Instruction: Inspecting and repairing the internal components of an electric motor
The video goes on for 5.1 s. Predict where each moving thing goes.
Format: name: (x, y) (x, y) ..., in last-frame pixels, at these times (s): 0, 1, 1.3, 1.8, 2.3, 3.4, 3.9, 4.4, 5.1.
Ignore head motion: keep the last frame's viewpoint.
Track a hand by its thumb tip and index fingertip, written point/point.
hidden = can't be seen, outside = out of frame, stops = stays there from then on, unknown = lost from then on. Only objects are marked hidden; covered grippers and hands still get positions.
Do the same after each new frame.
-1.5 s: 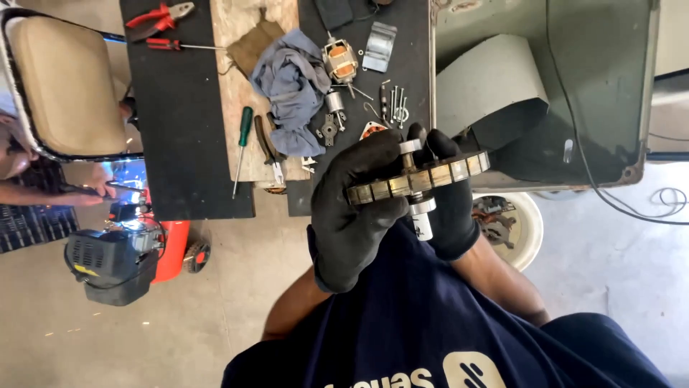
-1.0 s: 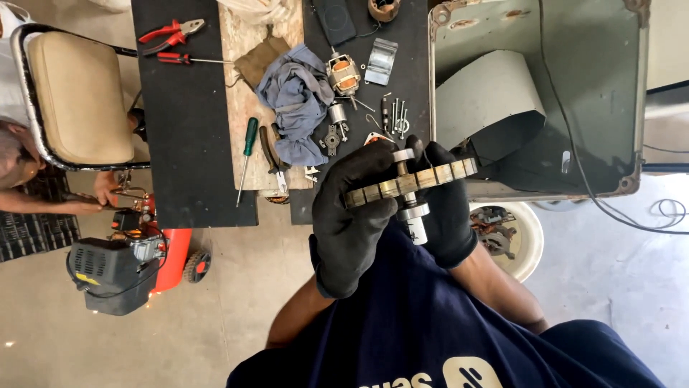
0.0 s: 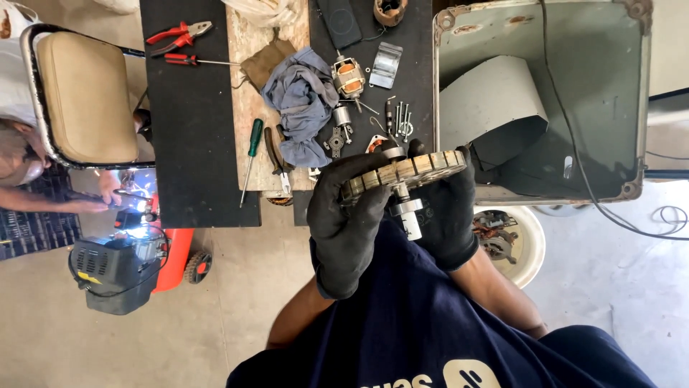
slotted metal disc with shaft: (403, 177) (358, 229) (350, 245) (347, 243) (346, 240) (352, 237) (350, 237) (349, 237) (349, 231)
left hand: (384, 183)/(373, 155) (311, 158)/(328, 172) (333, 161)/(351, 186) (340, 161)/(362, 192) (340, 158)/(362, 184) (341, 162)/(362, 174) (335, 158)/(355, 181) (336, 164)/(357, 191) (324, 182)/(347, 157)
right hand: (461, 155)/(408, 141) (387, 238)/(374, 201) (377, 254)/(367, 221) (374, 253)/(366, 229) (366, 254)/(354, 226) (377, 236)/(368, 213) (371, 250)/(362, 235) (376, 244)/(375, 219) (376, 241)/(369, 210)

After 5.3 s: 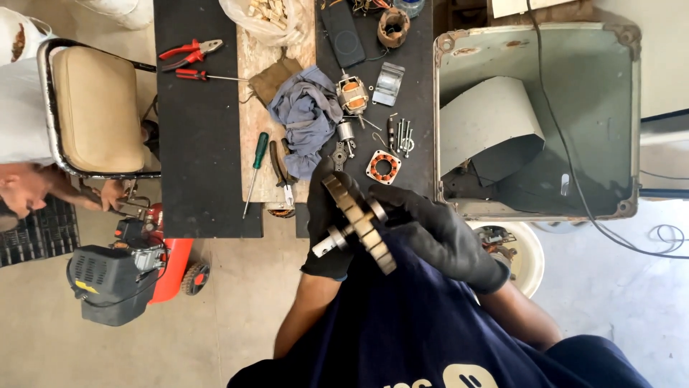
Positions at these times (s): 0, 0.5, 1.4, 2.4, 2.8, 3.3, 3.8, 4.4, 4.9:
slotted metal disc with shaft: (357, 223) (406, 194) (408, 203) (415, 206) (417, 205) (415, 201) stops
left hand: (325, 173)/(350, 166) (383, 193)/(374, 151) (397, 195)/(389, 154) (404, 198)/(402, 177) (408, 192)/(407, 197) (409, 200)/(403, 202) (418, 207)/(407, 206) (424, 202)/(411, 206) (403, 174)/(405, 173)
right hand: (404, 228)/(374, 192) (405, 182)/(399, 182) (421, 196)/(411, 195) (431, 181)/(410, 177) (437, 183)/(417, 183) (433, 172)/(412, 174) (439, 170)/(418, 172) (440, 169)/(416, 172) (428, 179)/(414, 185)

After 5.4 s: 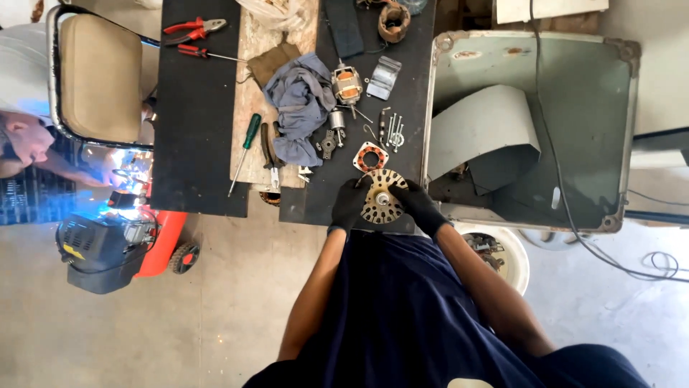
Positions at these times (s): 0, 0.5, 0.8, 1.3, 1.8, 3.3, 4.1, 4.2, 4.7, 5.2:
left hand: (372, 175)/(366, 185) (369, 184)/(364, 190) (371, 182)/(362, 189) (368, 184)/(365, 191) (364, 186)/(363, 191) (395, 202)/(386, 209) (391, 199)/(389, 202) (391, 200)/(389, 201) (389, 199)/(384, 191) (368, 215)/(368, 207)

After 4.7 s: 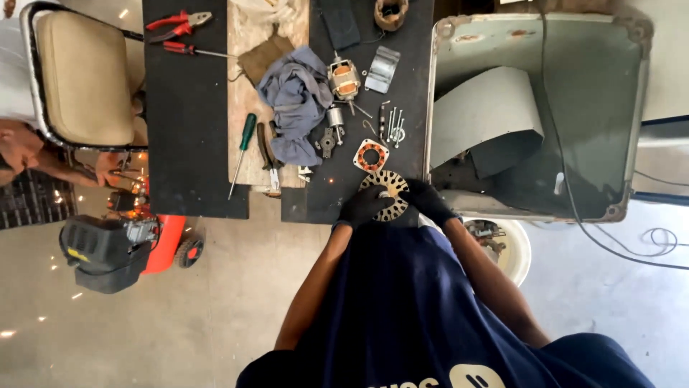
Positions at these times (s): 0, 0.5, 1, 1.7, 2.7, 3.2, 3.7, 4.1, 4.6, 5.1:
slotted metal disc with shaft: (384, 196) (387, 196) (385, 194) (379, 199) (354, 206) (368, 196) (376, 198) (381, 205) (384, 205) (381, 199)
left hand: (393, 197)/(388, 188) (371, 213)/(371, 204) (351, 220)/(352, 214) (375, 195)/(368, 194) (342, 193)/(345, 207) (349, 188)/(347, 198) (372, 202)/(372, 202) (385, 208)/(386, 202) (385, 202)/(382, 200) (370, 192)/(368, 187)
right hand: (393, 194)/(396, 183) (394, 192)/(397, 185) (397, 194)/(400, 189) (399, 205)/(397, 200) (361, 201)/(360, 199) (371, 200)/(367, 186) (398, 193)/(399, 188) (400, 208)/(402, 199) (405, 202)/(405, 194) (397, 190)/(398, 185)

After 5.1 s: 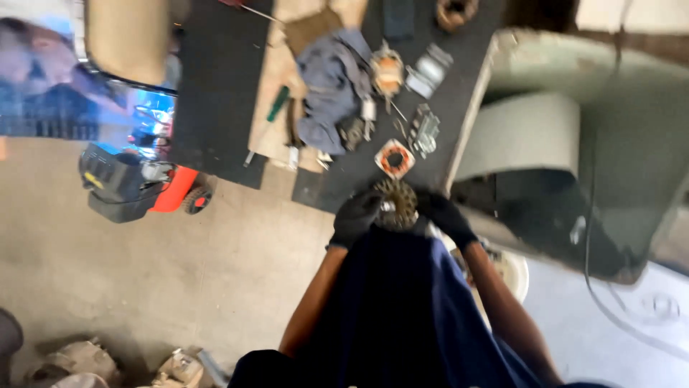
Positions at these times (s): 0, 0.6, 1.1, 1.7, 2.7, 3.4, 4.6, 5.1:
blue-grey cloth rag: (333, 86) (332, 71) (253, 53) (318, 86) stops
small white plastic pieces: (324, 161) (324, 161) (324, 161) (324, 161) (344, 169) (358, 188) hidden hidden
square stator with copper coils: (395, 160) (395, 160) (395, 160) (395, 160) (395, 160) (395, 160) (387, 154) (382, 154)
long silver bolt: hidden hidden hidden hidden (434, 128) (434, 128) (422, 122) (424, 130)
left hand: (385, 198)/(385, 192) (348, 87)/(332, 74) (226, 40)/(208, 42) (307, 114)/(300, 102) (333, 161)/(344, 157) (361, 169)/(361, 165) (397, 151)/(393, 143) (393, 154)/(392, 150)
right hand: (412, 199)/(414, 193) (418, 195)/(421, 188) (424, 197)/(426, 190) (424, 198)/(425, 192) (431, 196)/(433, 195) (433, 197)/(439, 197) (408, 124)/(424, 124) (419, 138)/(424, 128)

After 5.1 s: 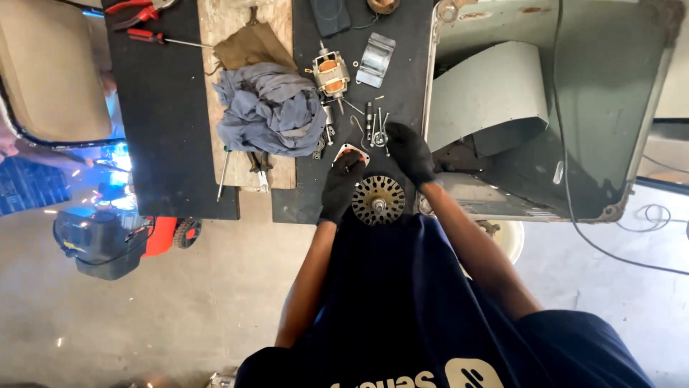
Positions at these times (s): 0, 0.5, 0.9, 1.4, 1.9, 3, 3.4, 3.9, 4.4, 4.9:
rusty round stator with green wires: (383, 4) (383, 4) (383, 4) (383, 4) (383, 4) (399, 35) (409, 186) (412, 280) (384, 304) (323, 301)
long silver bolt: (385, 127) (386, 141) stops
left hand: (361, 161)/(359, 157) (326, 166)/(321, 159) (327, 175)/(321, 156) (310, 170)/(311, 157) (316, 166)/(314, 157) (300, 219)/(297, 211) (399, 264)/(352, 238) (375, 308)/(369, 297) (342, 307)/(343, 295) (287, 283)/(289, 269)
right hand: (383, 138)/(385, 125) (393, 153)/(397, 146) (383, 153)/(387, 141) (389, 152)/(394, 145) (394, 152)/(392, 147) (417, 37)/(425, 40) (429, 186)/(413, 168) (429, 243)/(424, 238) (401, 270)/(387, 257) (362, 293)/(344, 249)

